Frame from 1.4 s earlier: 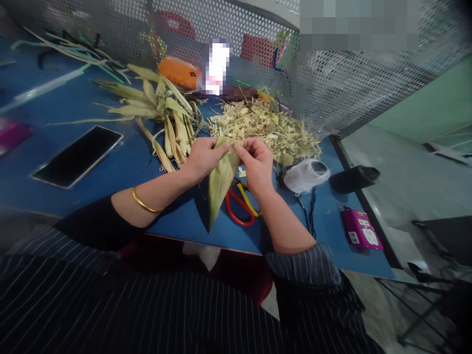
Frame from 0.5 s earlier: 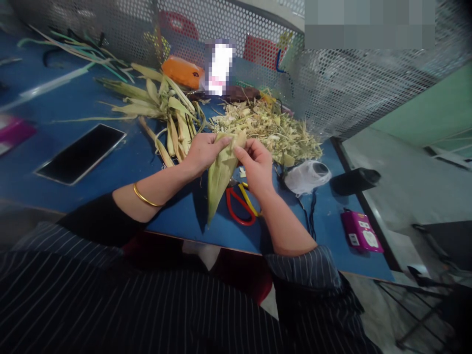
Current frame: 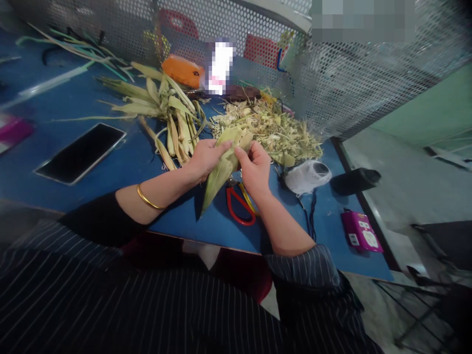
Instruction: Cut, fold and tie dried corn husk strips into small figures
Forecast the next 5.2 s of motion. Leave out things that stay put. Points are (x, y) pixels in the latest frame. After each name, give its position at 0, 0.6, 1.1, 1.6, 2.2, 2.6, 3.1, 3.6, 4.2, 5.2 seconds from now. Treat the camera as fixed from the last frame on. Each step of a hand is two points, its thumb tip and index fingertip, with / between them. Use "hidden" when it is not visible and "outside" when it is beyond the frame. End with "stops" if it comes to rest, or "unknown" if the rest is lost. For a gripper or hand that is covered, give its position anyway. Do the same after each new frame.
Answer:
pale green corn husk: (223, 167) (217, 157) (218, 150) (214, 142) (234, 160) (224, 182) (226, 184) (225, 187) (224, 184) (223, 176)
narrow corn husk strip: hidden (237, 137) (267, 137) (295, 126) (247, 186) stops
left hand: (233, 143)/(229, 153) (226, 132)/(221, 145) (225, 134)/(220, 148) (218, 129)/(215, 142) (241, 153)/(230, 164) (239, 145)/(234, 154) (238, 147)/(236, 155) (237, 150)/(236, 156) (236, 146)/(233, 154) (235, 141)/(220, 156)
right hand: (235, 147)/(241, 155) (227, 151)/(231, 157) (248, 147)/(245, 152) (286, 130)/(280, 134) (256, 135)/(256, 141) (235, 150)/(242, 151) (238, 149)/(243, 151) (239, 150)/(242, 155) (237, 151)/(241, 155) (233, 153)/(243, 160)

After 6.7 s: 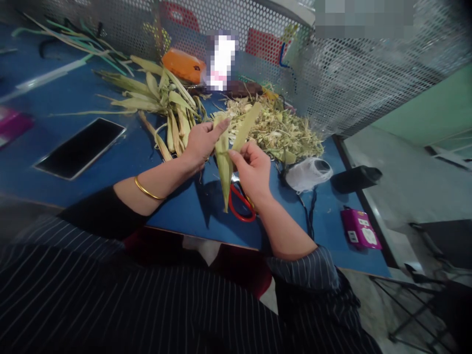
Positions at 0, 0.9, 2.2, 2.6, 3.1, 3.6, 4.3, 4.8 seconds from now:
pale green corn husk: (223, 157) (221, 133) (240, 175) (232, 180) (234, 182) (235, 182) (233, 180) (232, 178)
narrow corn husk strip: (246, 128) (297, 122) (254, 182) stops
left hand: (232, 123)/(217, 141) (226, 124)/(217, 137) (251, 149)/(242, 155) (243, 147)/(234, 148) (239, 147)/(237, 152) (241, 148)/(238, 152) (239, 144)/(238, 150) (236, 142)/(234, 150)
right hand: (230, 151)/(239, 162) (256, 146)/(252, 155) (248, 143)/(255, 149) (235, 150)/(244, 154) (242, 147)/(244, 148) stops

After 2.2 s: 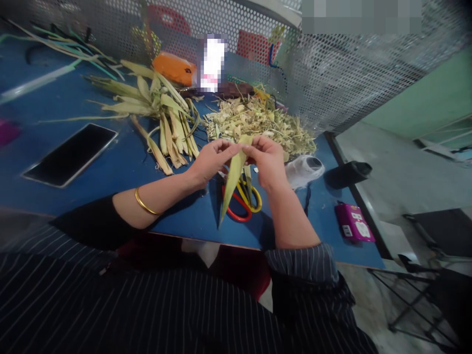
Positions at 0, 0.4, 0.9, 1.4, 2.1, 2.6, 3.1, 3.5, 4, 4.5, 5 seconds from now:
pale green corn husk: (234, 175) (226, 180) (228, 182) (230, 183) (227, 181) (226, 179) (228, 175) (225, 170) (225, 166) (227, 160) (229, 152)
left hand: (244, 149)/(236, 155) (236, 148)/(227, 149) (232, 147)/(231, 152) (234, 149)/(231, 153) (232, 145)/(231, 150) (229, 143)/(227, 151) (233, 148)/(229, 153) (229, 143)/(226, 148) (230, 141)/(226, 150) stops
right hand: (241, 143)/(248, 149) (228, 151)/(237, 154) (235, 148)/(237, 148) (236, 149)/(239, 151) (232, 148)/(237, 150) (233, 149)/(237, 149) (234, 148)/(240, 154) (227, 152)/(235, 157) (233, 148)/(239, 156) (234, 149)/(240, 157) (227, 153)/(233, 159)

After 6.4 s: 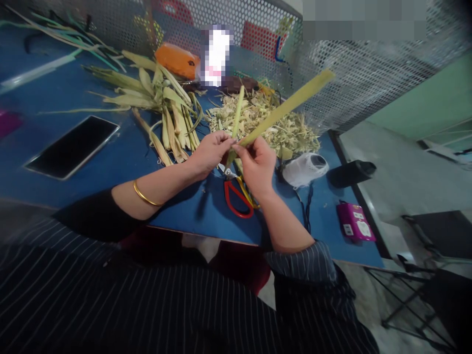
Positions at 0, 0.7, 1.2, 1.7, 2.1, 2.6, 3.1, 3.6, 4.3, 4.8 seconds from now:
pale green corn husk: (236, 138) (239, 129) (233, 127) (244, 122) (252, 137) (243, 139) (225, 114) (210, 109) (226, 119) (243, 136)
narrow corn husk strip: (253, 170) (253, 170) (253, 170) (253, 170) (253, 170) (253, 170) (253, 170) (253, 170) (277, 124) (255, 134)
left hand: (236, 140)/(231, 146) (239, 139)/(232, 146) (236, 129)/(235, 137) (239, 135)/(241, 147) (247, 145)/(245, 161) (236, 146)/(229, 157) (245, 132)/(245, 135) (214, 122)/(215, 128) (227, 136)/(231, 144) (241, 152)/(248, 155)
right hand: (237, 144)/(240, 148) (238, 143)/(243, 158) (224, 154)/(231, 154) (258, 130)/(258, 130) (267, 131)/(266, 132) (256, 140)/(252, 139) (245, 138)/(245, 152) (263, 152)/(251, 150) (269, 137)/(268, 139) (250, 143)/(254, 146)

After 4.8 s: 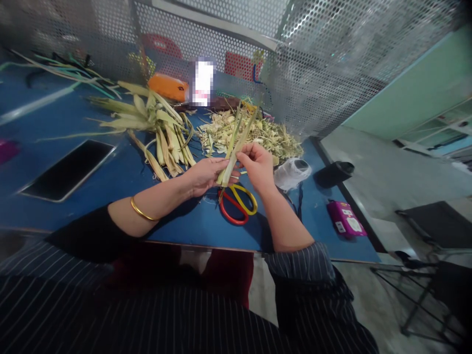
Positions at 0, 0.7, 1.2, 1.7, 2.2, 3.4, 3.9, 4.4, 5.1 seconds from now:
pale green corn husk: (231, 148) (206, 126) (197, 125) (236, 144) (246, 151) (235, 133) (209, 130) (207, 128) (227, 146)
narrow corn husk strip: (229, 174) (229, 174) (229, 174) (229, 174) (229, 174) (229, 174) (229, 174) (228, 171) (236, 156)
left hand: (231, 162)/(237, 165) (216, 142)/(221, 146) (209, 139)/(215, 142) (228, 161)/(232, 168) (237, 166)/(237, 174) (229, 149)/(231, 157) (212, 145)/(211, 151) (212, 145)/(210, 151) (228, 158)/(233, 164)
right hand: (238, 154)/(242, 156) (220, 168)/(220, 162) (221, 186)/(224, 188) (249, 145)/(247, 146) (252, 151)/(251, 136) (232, 163)/(238, 172) (247, 164)/(244, 174) (239, 168)/(230, 168) (236, 153)/(242, 159)

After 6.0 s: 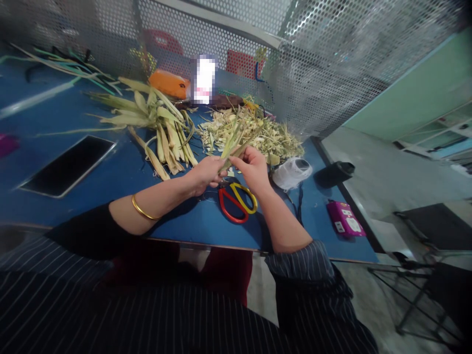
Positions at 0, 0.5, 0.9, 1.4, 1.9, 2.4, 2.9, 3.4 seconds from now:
pale green corn husk: (233, 148) (244, 148) (246, 156) (240, 148) (232, 158) stops
left hand: (230, 159)/(230, 166) (233, 158)/(230, 173) (235, 163)/(223, 175) (221, 158)/(212, 166) (225, 160)/(225, 173) (232, 171)/(227, 175) (228, 159)/(220, 169) (224, 158)/(218, 169)
right hand: (230, 158)/(234, 158) (231, 154)/(232, 161) (255, 142)/(258, 148) (262, 140)/(265, 143) (262, 141)/(264, 145) (245, 149)/(248, 152) (232, 154)/(233, 157) (231, 161)/(228, 156)

